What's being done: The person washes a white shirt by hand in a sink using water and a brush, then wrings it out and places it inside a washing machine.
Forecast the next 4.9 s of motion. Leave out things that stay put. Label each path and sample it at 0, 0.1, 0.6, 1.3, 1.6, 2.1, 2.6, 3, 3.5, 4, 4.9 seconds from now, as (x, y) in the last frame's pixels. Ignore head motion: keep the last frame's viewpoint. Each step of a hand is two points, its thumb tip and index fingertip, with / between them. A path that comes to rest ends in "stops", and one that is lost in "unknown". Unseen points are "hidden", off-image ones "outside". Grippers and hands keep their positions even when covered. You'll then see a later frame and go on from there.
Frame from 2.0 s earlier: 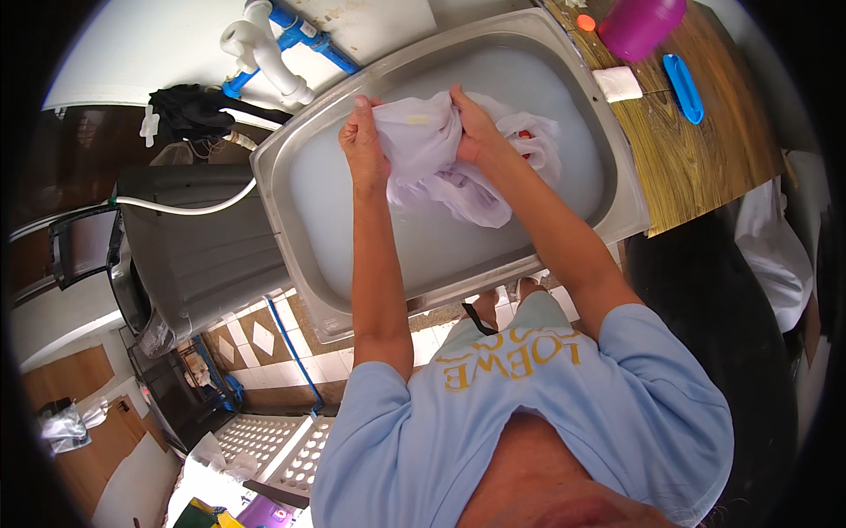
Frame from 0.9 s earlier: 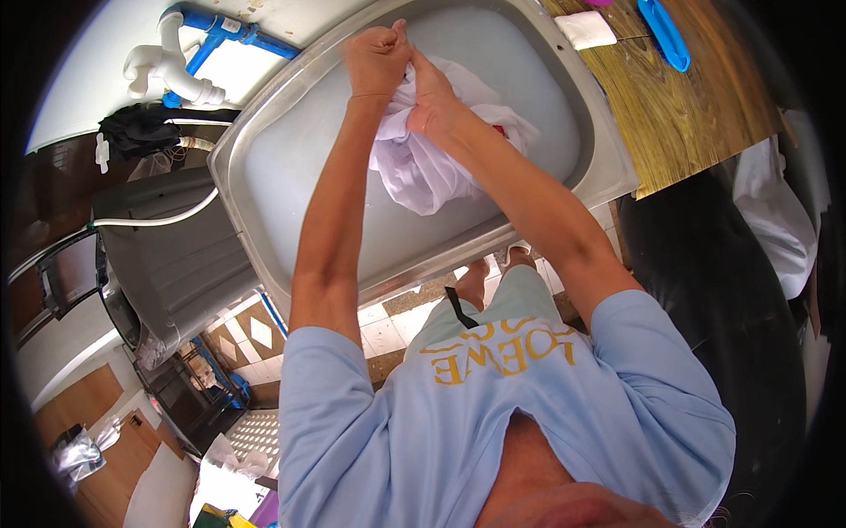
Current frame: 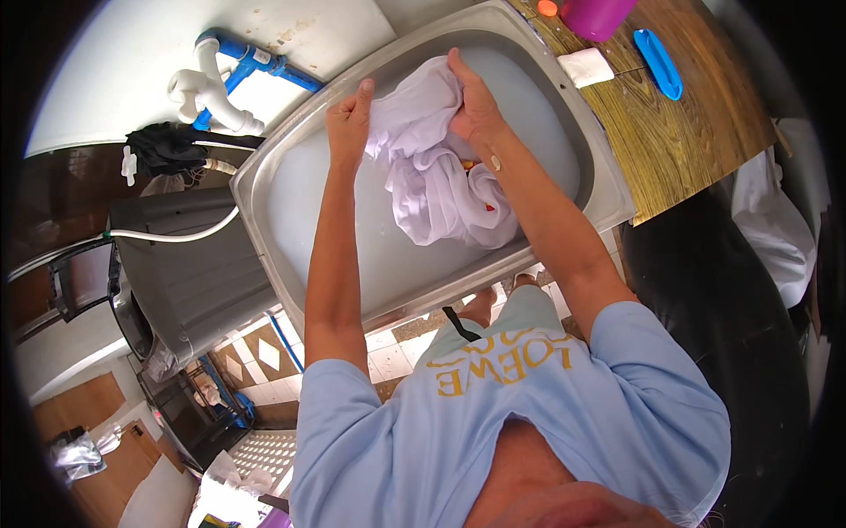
white shirt with colorful print: (434, 158) (435, 157) (470, 161) (473, 132) (465, 133) (449, 159) (467, 189) (453, 165) (451, 161) (465, 187) (461, 192)
left hand: (372, 86)/(366, 117) (397, 96)/(374, 98) (502, 112)/(504, 100) outside/(481, 20) (435, 89)/(420, 92) (540, 118)/(523, 126) (486, 78)/(468, 100) (424, 112)/(403, 120) (416, 70)/(425, 70) (461, 69)/(451, 83) (437, 73)/(432, 94)
right hand: (454, 49)/(430, 62) (460, 47)/(436, 57) (485, 53)/(469, 66) (497, 26)/(476, 37) (493, 17)/(468, 30) (475, 82)/(458, 87) (464, 75)/(448, 92) (454, 83)/(462, 75) (460, 72)/(443, 76) (448, 72)/(435, 79) (427, 81)/(416, 93)

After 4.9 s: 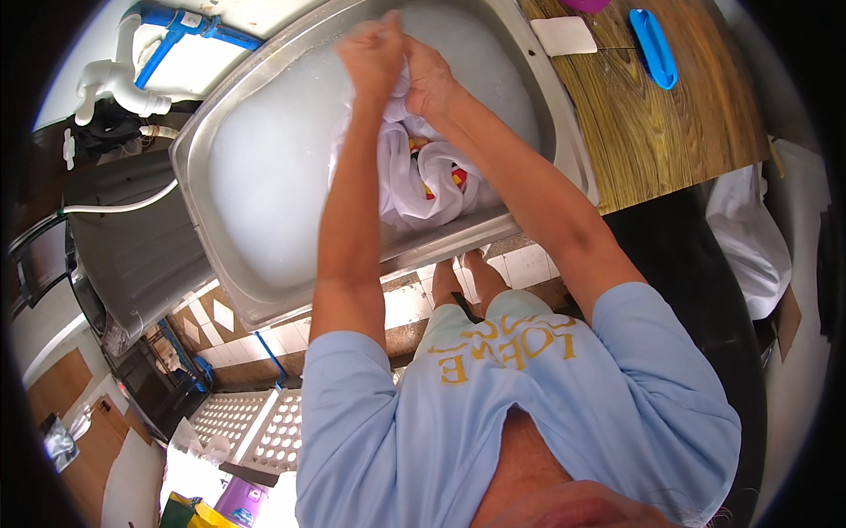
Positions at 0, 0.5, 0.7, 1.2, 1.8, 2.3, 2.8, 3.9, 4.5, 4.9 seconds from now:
white shirt with colorful print: (412, 156) (402, 121) (395, 122) (382, 131) (378, 135) (381, 132) (389, 140) (402, 132) stops
white soap bar: (563, 36) (563, 36) (563, 36) (563, 36) (563, 36) (563, 36) (563, 36) (563, 36) (577, 44) (582, 39)
left hand: (404, 22)/(394, 45) (309, 40)/(307, 81) (317, 84)/(324, 92) (285, 93)/(297, 96) (277, 84)/(288, 83) (281, 81)/(292, 80) (332, 105)/(333, 98) (324, 80)/(359, 67) (329, 78)/(362, 66) (332, 77)/(364, 66)
right hand: (394, 31)/(380, 42) (430, 9)/(415, 15) (425, 39)/(415, 27) (424, 32)/(415, 30) (420, 25)/(415, 32) (406, 35)/(407, 35) (391, 55)/(389, 57) (572, 38)/outside (590, 64)/(564, 12) (598, 57)/(576, 17)

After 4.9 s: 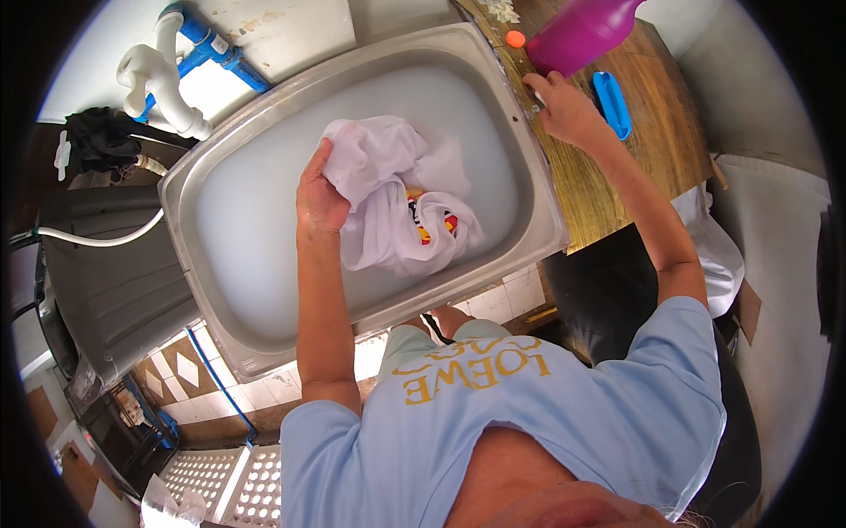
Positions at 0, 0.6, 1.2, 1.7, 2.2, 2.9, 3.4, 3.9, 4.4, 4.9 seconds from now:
white shirt with colorful print: (394, 191) (393, 195) (400, 218) (405, 216) (400, 196) (388, 190) (372, 220) (400, 216) (379, 197) (374, 203)
white soap bar: (538, 98) (428, 97) (329, 152) (354, 120) (549, 92) (556, 106) stops
left hand: (328, 140)/(353, 130) (329, 140)/(354, 131) (340, 146)/(362, 133) (337, 143)/(366, 128) (334, 136)/(365, 130) (325, 129)/(328, 148) (367, 93)/(358, 107) (420, 109)/(412, 116) (364, 84)/(342, 110) (463, 133)/(448, 137)
right hand: (550, 111)/(532, 77) (429, 87)/(420, 65) (323, 162)/(319, 137) (338, 133)/(341, 105) (528, 95)/(535, 75) (408, 84)/(382, 99) (372, 101)/(351, 117) (411, 99)/(394, 114) (413, 75)/(393, 98) (420, 94)/(409, 111)

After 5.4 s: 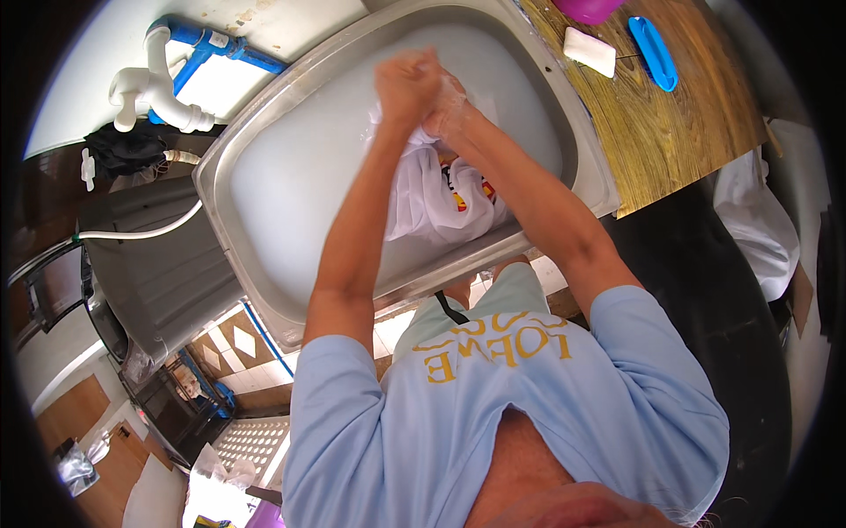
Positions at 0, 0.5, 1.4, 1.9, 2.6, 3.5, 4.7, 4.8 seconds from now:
white shirt with colorful print: (431, 185) (433, 150) (442, 175) (424, 157) (440, 182) (420, 157) (428, 151) (436, 153)
left hand: (425, 49)/(418, 64) (390, 61)/(377, 84) (427, 46)/(421, 59) (390, 84)/(378, 101) (431, 44)/(420, 62) (341, 96)/(351, 100) (358, 95)/(368, 100) (354, 65)/(377, 72)
right hand: (434, 48)/(410, 65) (461, 29)/(450, 43) (411, 65)/(403, 70) (441, 29)/(424, 48) (420, 45)/(404, 64) (446, 61)/(436, 56) (429, 46)/(417, 57) (425, 52)/(409, 63)

